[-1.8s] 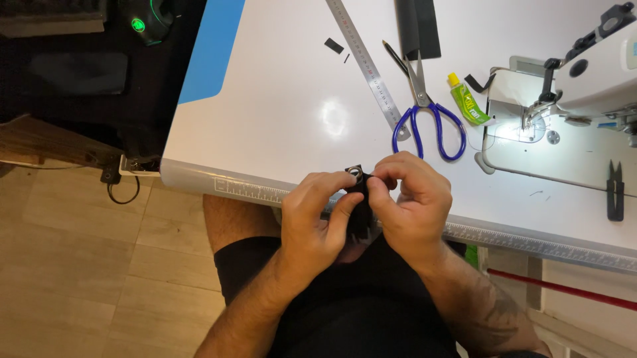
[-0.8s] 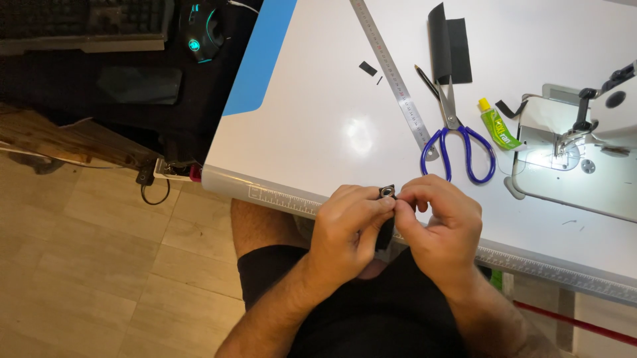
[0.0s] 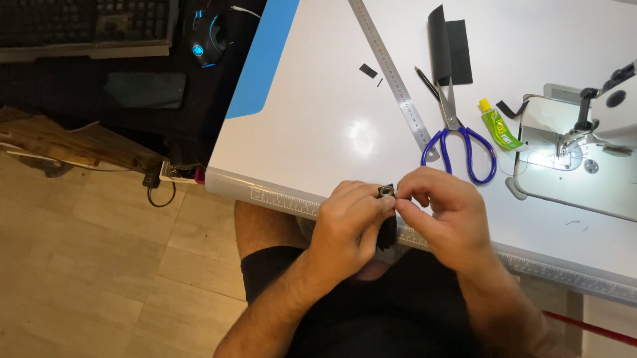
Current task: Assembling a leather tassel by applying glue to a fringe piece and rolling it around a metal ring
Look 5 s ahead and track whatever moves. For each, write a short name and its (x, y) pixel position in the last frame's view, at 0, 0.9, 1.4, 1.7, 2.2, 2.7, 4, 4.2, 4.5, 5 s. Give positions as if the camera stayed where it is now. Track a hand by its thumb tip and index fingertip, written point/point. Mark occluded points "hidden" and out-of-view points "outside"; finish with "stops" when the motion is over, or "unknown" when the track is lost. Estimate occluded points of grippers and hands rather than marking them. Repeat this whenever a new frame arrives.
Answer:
black leather fringe tassel with metal ring: (387, 217) (387, 232) (391, 242) (386, 223) (395, 197) (387, 203) (368, 188) stops
left hand: (394, 203)/(394, 205) (393, 222)/(365, 196) (398, 237)/(381, 157) (397, 218)/(387, 159) (365, 225)/(367, 181) (395, 196)/(373, 176) (369, 161)/(333, 155) (371, 162)/(335, 158) (370, 165)/(331, 166) (374, 166)/(336, 172)
right hand: (394, 198)/(396, 197) (395, 217)/(381, 201) (396, 231)/(380, 220) (398, 205)/(387, 199) (414, 170)/(407, 164) (390, 180)/(384, 178) (424, 232)/(426, 222) stops

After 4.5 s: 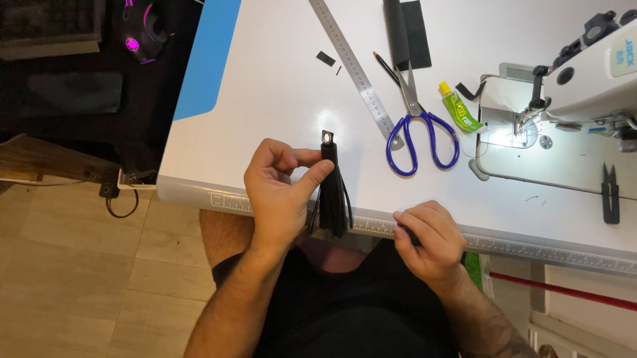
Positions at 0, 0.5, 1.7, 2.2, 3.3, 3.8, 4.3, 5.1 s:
black leather fringe tassel with metal ring: (331, 185) (333, 186) (355, 202) (361, 208) (361, 208) (360, 208) (363, 213) (372, 215)
left hand: (334, 162)/(293, 166) (338, 162)/(299, 171) (363, 187)/(324, 190) (374, 195)/(330, 200) (368, 191)/(334, 196) (370, 192)/(335, 195) (370, 198)/(340, 199) (384, 199)/(353, 197)
right hand: (394, 225)/(394, 214) (394, 224)/(394, 213) (367, 187)/(371, 181) (369, 190)/(375, 185) (380, 185)/(376, 185) (380, 185)/(376, 186) (389, 189)/(383, 186) (394, 185)/(387, 190)

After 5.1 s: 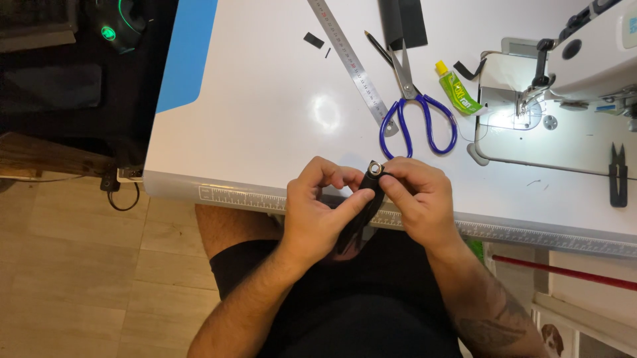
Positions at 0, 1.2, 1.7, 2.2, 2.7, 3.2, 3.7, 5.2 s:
black leather fringe tassel with metal ring: (361, 207) (370, 201) (372, 204) (375, 206) (375, 205) (372, 204) (373, 199) (369, 196)
left hand: (372, 190)/(340, 190) (380, 181)/(349, 182) (383, 184)/(350, 189) (391, 193)/(352, 192) (386, 189)/(352, 193) (383, 187)/(349, 192) (385, 180)/(350, 190) (383, 174)/(350, 179)
right hand: (384, 174)/(378, 180) (396, 174)/(388, 183) (388, 179)/(386, 184) (388, 180)/(387, 182) (388, 179)/(386, 182) (388, 180)/(383, 182) (400, 177)/(383, 176) (392, 178)/(383, 172)

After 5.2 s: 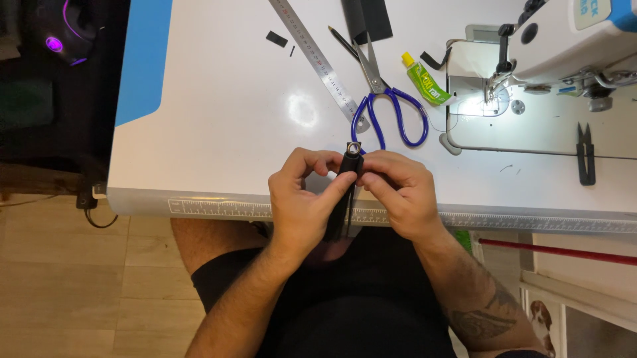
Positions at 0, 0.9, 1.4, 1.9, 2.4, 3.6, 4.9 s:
black leather fringe tassel with metal ring: (343, 193) (326, 188) (277, 143) (260, 137) (262, 144) (267, 167) (274, 167)
left hand: (355, 170)/(322, 177) (341, 166)/(315, 160) (291, 126)/(287, 98) (291, 130)/(300, 107) (298, 140)/(307, 122) (306, 167)/(306, 153) (304, 168)/(309, 140)
right hand: (366, 173)/(356, 168) (362, 184)/(351, 161) (365, 180)/(355, 165) (363, 183)/(352, 169) (361, 184)/(350, 170) (325, 162)/(325, 145) (326, 160)/(326, 155)

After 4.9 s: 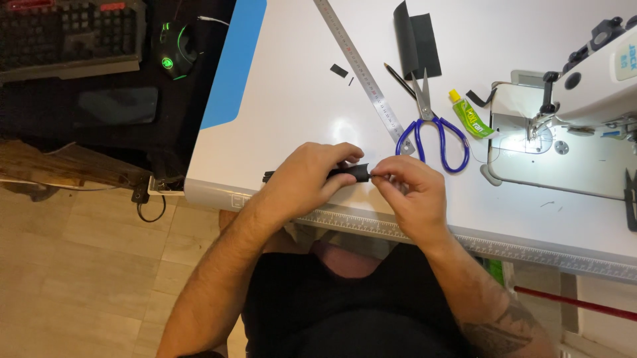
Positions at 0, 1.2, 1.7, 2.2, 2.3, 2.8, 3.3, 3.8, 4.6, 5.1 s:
black leather fringe tassel with metal ring: (326, 176) (313, 180) (312, 173) (317, 174) (317, 177) (321, 184) (315, 181) (317, 174) (317, 166) (317, 165)
left hand: (353, 179)/(360, 156) (341, 176)/(346, 164) (345, 163)/(353, 145) (351, 152)/(349, 153) (353, 151)/(348, 156) (343, 152)/(345, 147) (347, 136)/(342, 143) (349, 126)/(340, 131) (333, 108)/(331, 115) (338, 98)/(340, 106)
right hand: (373, 175)/(374, 171) (370, 167)/(369, 163) (363, 186)/(364, 174) (353, 205)/(348, 199) (353, 206)/(348, 200) (345, 204)/(343, 203) (336, 230)/(335, 209) stops

